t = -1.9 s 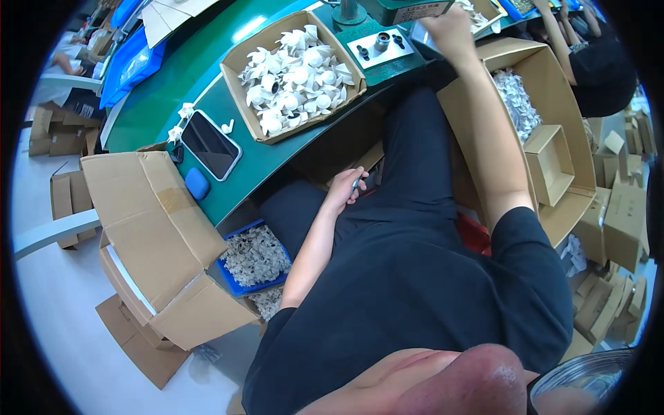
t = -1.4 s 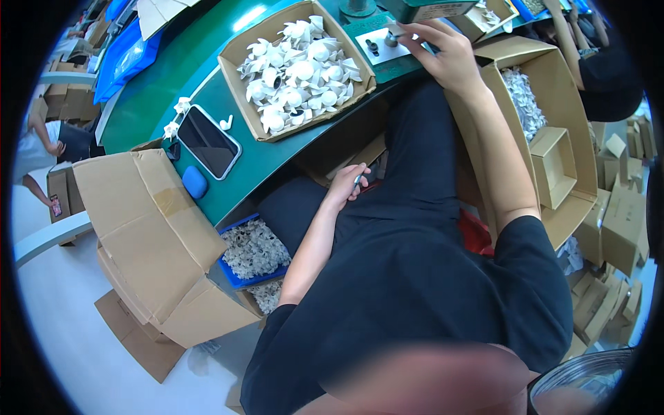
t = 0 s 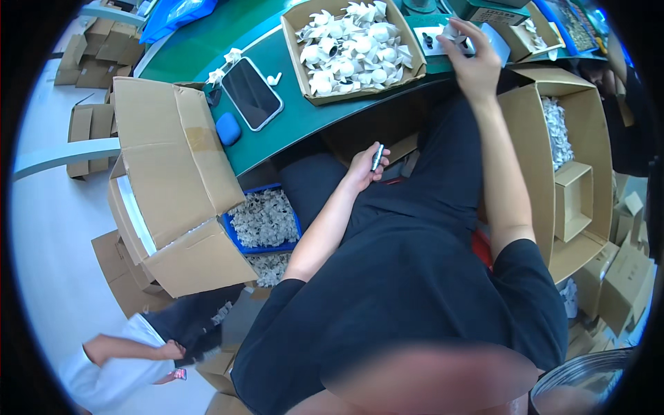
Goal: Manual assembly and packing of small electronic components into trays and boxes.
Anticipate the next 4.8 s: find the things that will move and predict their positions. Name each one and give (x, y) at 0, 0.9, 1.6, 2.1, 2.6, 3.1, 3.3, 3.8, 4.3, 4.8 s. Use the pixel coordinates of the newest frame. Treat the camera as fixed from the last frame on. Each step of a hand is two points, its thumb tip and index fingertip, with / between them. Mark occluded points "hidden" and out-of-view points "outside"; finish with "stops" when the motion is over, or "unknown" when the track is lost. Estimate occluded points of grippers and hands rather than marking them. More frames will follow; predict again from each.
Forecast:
stack of dark metal rings: (378, 157) (391, 169) (392, 174) (382, 166) (382, 166) (385, 166) (383, 165) (388, 165) (381, 166) (388, 157)
white plastic fan impeller: hidden hidden hidden hidden hidden (459, 36) (447, 37) (441, 36) (443, 35) hidden
left hand: (375, 143)/(387, 153) (393, 148)/(406, 160) (395, 157)/(406, 173) (387, 150)/(395, 164) (385, 150)/(393, 162) (388, 150)/(397, 162) (388, 150)/(395, 162) (395, 151)/(400, 163) (388, 149)/(394, 161) (392, 146)/(400, 151)
right hand: (442, 39)/(451, 24) (405, 153)/(401, 140) (446, 36)/(453, 26) (518, 42)/(521, 35) (520, 5)/(516, 7) (462, 28)/(454, 30) (453, 27)/(444, 30) (457, 32)/(456, 36) (445, 45)/(447, 30) (377, 31)/(386, 13)

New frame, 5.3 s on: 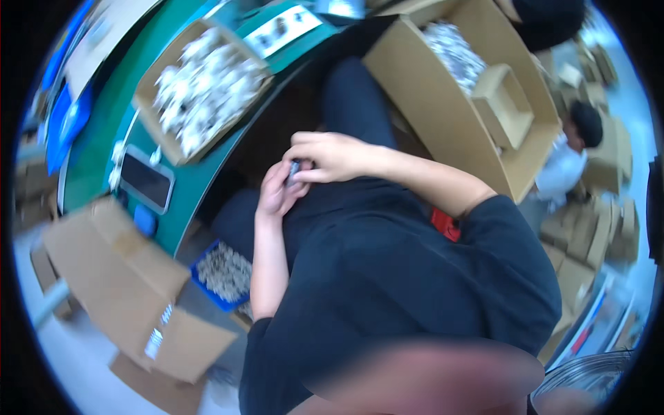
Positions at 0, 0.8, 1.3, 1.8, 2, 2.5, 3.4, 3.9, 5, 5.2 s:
stack of dark metal rings: (293, 172) (279, 188) (290, 178) (293, 174) (292, 172) (293, 178) (295, 172) (296, 175) (302, 169) (304, 168)
left hand: (282, 159)/(303, 162) (269, 174)/(290, 177) (285, 164)/(302, 168) (290, 159)/(305, 163) (290, 159)/(305, 163) (291, 163)/(305, 168) (294, 156)/(307, 162) (292, 162)/(305, 165) (301, 156)/(313, 161) (305, 155)/(315, 162)
right hand: (297, 176)/(294, 162) (271, 21)/(279, 12) (281, 32)/(288, 21) (277, 34)/(285, 19) (279, 31)/(284, 21) (293, 2)/outside outside outside (300, 11)/(294, 11) outside

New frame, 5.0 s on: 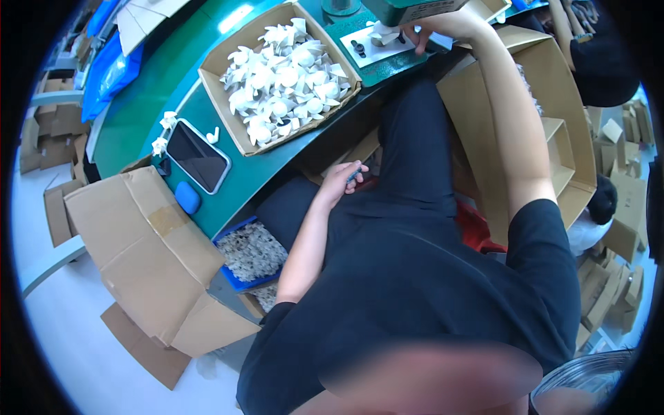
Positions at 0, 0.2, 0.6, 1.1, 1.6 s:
white plastic fan impeller: (383, 33) (383, 33) (389, 32) (320, 34) hidden
left hand: (357, 162)/(366, 170) (360, 162)/(368, 171) (344, 163)/(354, 165) (346, 160)/(351, 159) (347, 155)/(358, 155)
right hand: (402, 26)/(395, 23) outside (394, 40)/(397, 25) (334, 49)/(338, 35) (370, 159)/(371, 152)

